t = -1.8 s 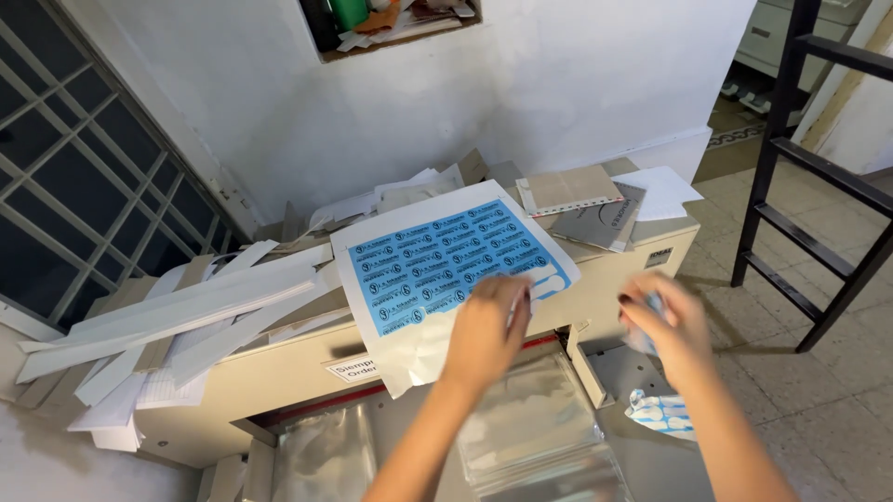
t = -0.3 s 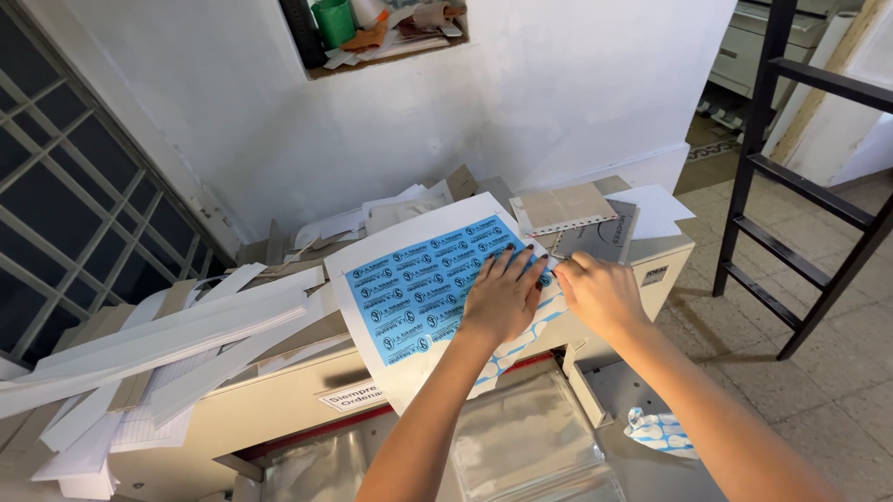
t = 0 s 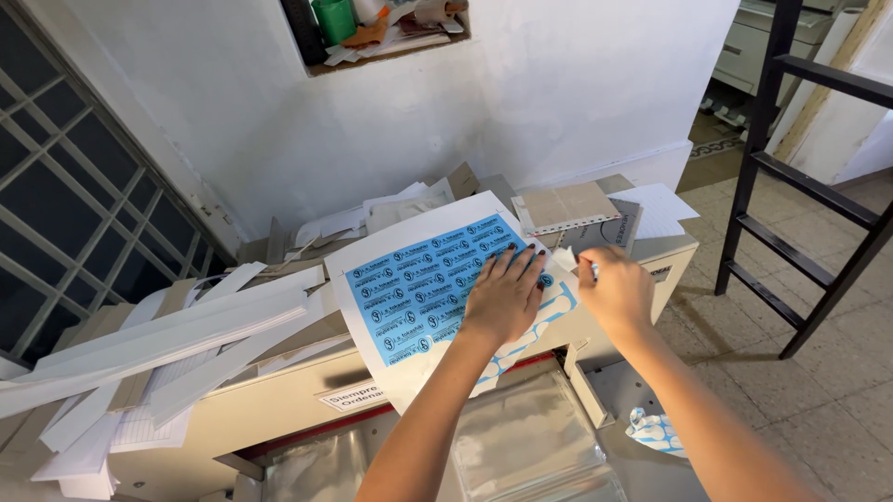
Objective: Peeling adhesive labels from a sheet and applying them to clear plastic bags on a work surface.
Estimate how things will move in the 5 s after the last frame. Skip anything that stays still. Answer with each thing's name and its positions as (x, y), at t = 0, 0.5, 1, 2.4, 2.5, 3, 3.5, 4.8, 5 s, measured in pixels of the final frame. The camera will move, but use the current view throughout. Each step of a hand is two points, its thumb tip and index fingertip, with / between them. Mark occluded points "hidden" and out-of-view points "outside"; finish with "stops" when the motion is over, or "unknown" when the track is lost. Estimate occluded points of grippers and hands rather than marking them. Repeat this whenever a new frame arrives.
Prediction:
crumpled blue and white backing paper: (659, 432) (659, 432) (659, 432) (659, 432) (659, 432) (659, 432) (670, 435) (688, 466) (686, 469)
torn strip of label backing: (567, 261) (613, 254) (547, 222) (730, 501) outside (700, 462) hidden (682, 423) (678, 430)
left hand: (539, 285)/(541, 259) (549, 286)/(556, 267) (575, 285)/(577, 284) outside/(696, 470) (706, 490)/(685, 467) (687, 431)/(685, 424) (681, 418)/(651, 372) (699, 445)/(662, 388) (700, 449)/(654, 384)
right hand: (582, 262)/(583, 265) (627, 266)/(628, 263) (551, 228)/(571, 272) outside/(666, 462) outside/(698, 488) (755, 485)/(747, 436) (697, 455)/(682, 419) (692, 431)/(664, 404) (682, 433)/(657, 412)

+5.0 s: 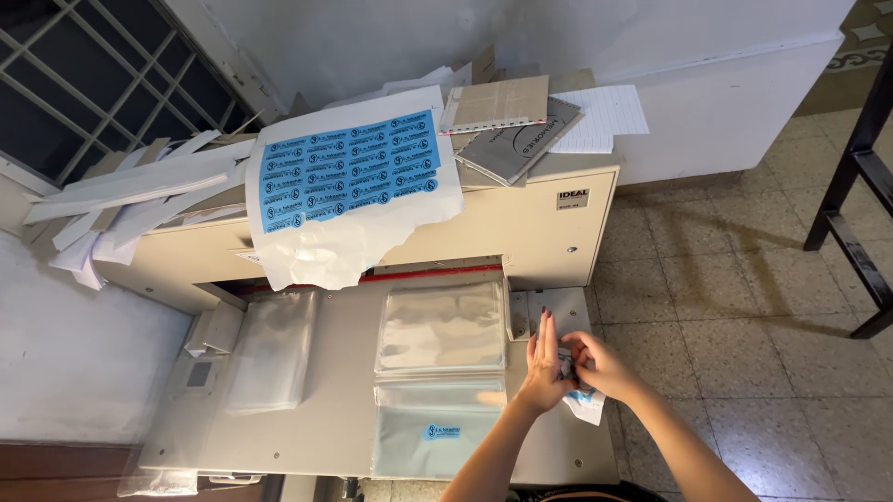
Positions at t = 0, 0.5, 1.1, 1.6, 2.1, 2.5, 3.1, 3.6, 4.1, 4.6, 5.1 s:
crumpled blue and white backing paper: (585, 402) (584, 402) (586, 392) (581, 395) (568, 392) (564, 363) (566, 339) (562, 335) (573, 342) hidden hidden
torn strip of label backing: (567, 364) (576, 369) (586, 368) (594, 367) hidden hidden hidden hidden hidden hidden hidden
left hand: (577, 385)/(552, 316) (564, 377)/(579, 362) (570, 382)/(580, 368) (560, 379)/(574, 349) (541, 368)/(544, 337) (547, 374)/(536, 337) (552, 374)/(559, 360) (518, 373)/(511, 334) (403, 467)/(407, 436) (420, 440)/(435, 403) (392, 371)/(386, 339)
right hand: (577, 368)/(561, 343) (587, 366)/(568, 333) (611, 361)/(590, 343) (586, 374)/(591, 350) (579, 376)/(582, 366) (581, 375)/(590, 375) (582, 357)/(581, 355) (555, 378)/(555, 361) (574, 375)/(565, 354) (433, 426)/(435, 386) (436, 397)/(446, 362)

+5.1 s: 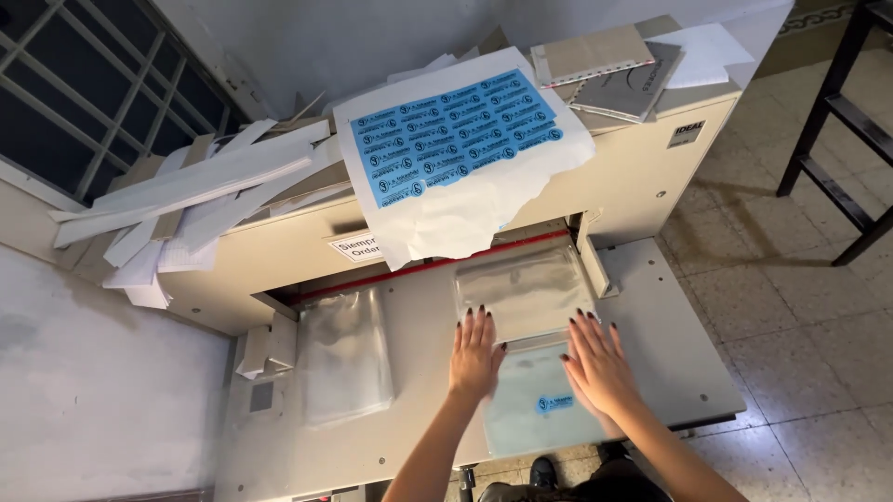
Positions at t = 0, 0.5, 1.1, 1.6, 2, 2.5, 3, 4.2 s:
clear plastic bag: (520, 293) (520, 293) (525, 296) (536, 368) (546, 395) stops
left hand: (504, 343)/(489, 313) (493, 345)/(499, 345) (491, 353)/(508, 346) (479, 371)/(467, 339) (497, 410)/(500, 401) (512, 462)/(513, 425) (450, 342)/(451, 327) (340, 217)/(358, 216)
right hand: (564, 358)/(567, 321) (573, 338)/(575, 313) (587, 297)/(592, 285) (587, 351)/(577, 349) (617, 381)/(614, 392) (636, 388)/(624, 397) (659, 368)/(637, 369) (646, 362)/(631, 374)

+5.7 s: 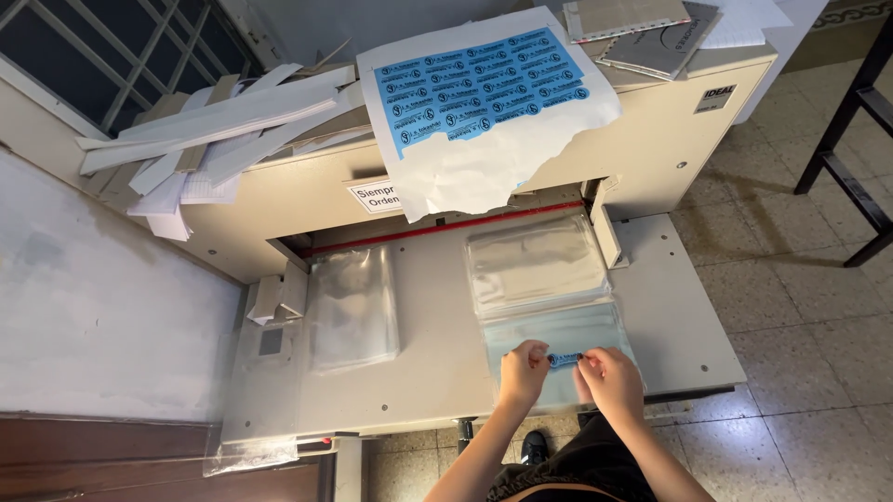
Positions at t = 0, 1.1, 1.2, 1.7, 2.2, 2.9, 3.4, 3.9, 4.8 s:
blue adhesive label: (565, 360) (574, 347) (591, 321) (605, 314) (565, 352) (557, 358) stops
left hand: (544, 359)/(548, 348) (546, 336)/(532, 305) (547, 335)/(532, 305) (570, 404)/(558, 352) (547, 352)/(547, 355) (540, 356)/(537, 362) stops
right hand: (581, 360)/(581, 361) (590, 353)/(586, 350) (591, 356)/(597, 336) (581, 366)/(591, 326) (580, 349)/(580, 350) (572, 355)/(576, 356) stops

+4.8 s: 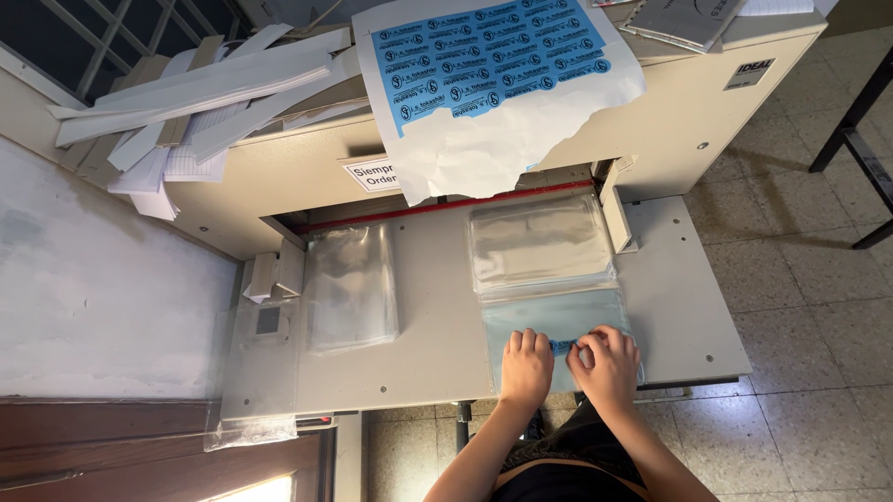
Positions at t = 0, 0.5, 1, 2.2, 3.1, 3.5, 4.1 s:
blue adhesive label: (561, 347) (565, 344) (562, 347) (567, 334) (589, 376) (609, 402) (554, 344)
clear plastic bag: (560, 339) (560, 339) (558, 341) (562, 336) (585, 362) (610, 366) (568, 341)
stack of labeled clear plastic bags: (560, 343) (560, 343) (558, 341) (562, 336) (586, 357) (611, 313) (635, 332)
left hand: (541, 347)/(541, 352) (549, 344)/(532, 321) (510, 315)/(487, 296) (502, 290)/(502, 289) (497, 316)/(496, 301) (555, 339)/(558, 341) (615, 282)/(628, 240)
right hand: (578, 348)/(580, 348) (584, 340)/(606, 353) (609, 317)/(623, 297) (613, 322)/(594, 311) (651, 373)/(645, 341) (679, 347)/(660, 332) (712, 333)/(700, 318)

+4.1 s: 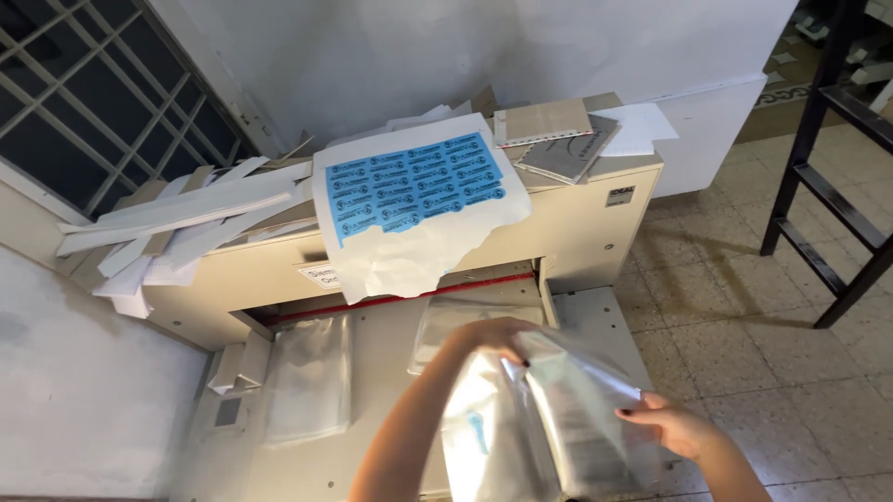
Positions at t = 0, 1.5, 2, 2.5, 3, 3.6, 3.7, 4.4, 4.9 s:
blue adhesive label: (477, 430) (509, 399) (478, 442) (381, 412) (389, 404) hidden hidden hidden hidden
clear plastic bag: (491, 425) (524, 387) (483, 428) (390, 413) (397, 402) hidden hidden hidden hidden
stack of labeled clear plastic bags: (551, 416) (573, 379) (540, 398) (441, 403) (452, 389) (433, 394) (429, 392) (385, 406) (376, 389)
stack of clear plastic bags: (308, 379) (308, 379) (308, 379) (308, 379) (308, 375) (387, 409) (387, 407) (386, 406) (378, 389)
left hand: (524, 367)/(540, 327) (501, 399)/(496, 389) (461, 425)/(465, 414) (322, 389)/(330, 385) (343, 396)/(322, 376) (449, 424)/(418, 389) (435, 425)/(417, 393) (339, 397)/(334, 416) (361, 404)/(332, 399)
right hand: (620, 414)/(615, 400) (630, 384)/(623, 372) (597, 370)/(584, 365) (497, 382)/(494, 376) (481, 380)/(482, 381) (465, 379)/(468, 380) (469, 378)/(474, 385) (417, 386)/(420, 381) (390, 397)/(395, 388)

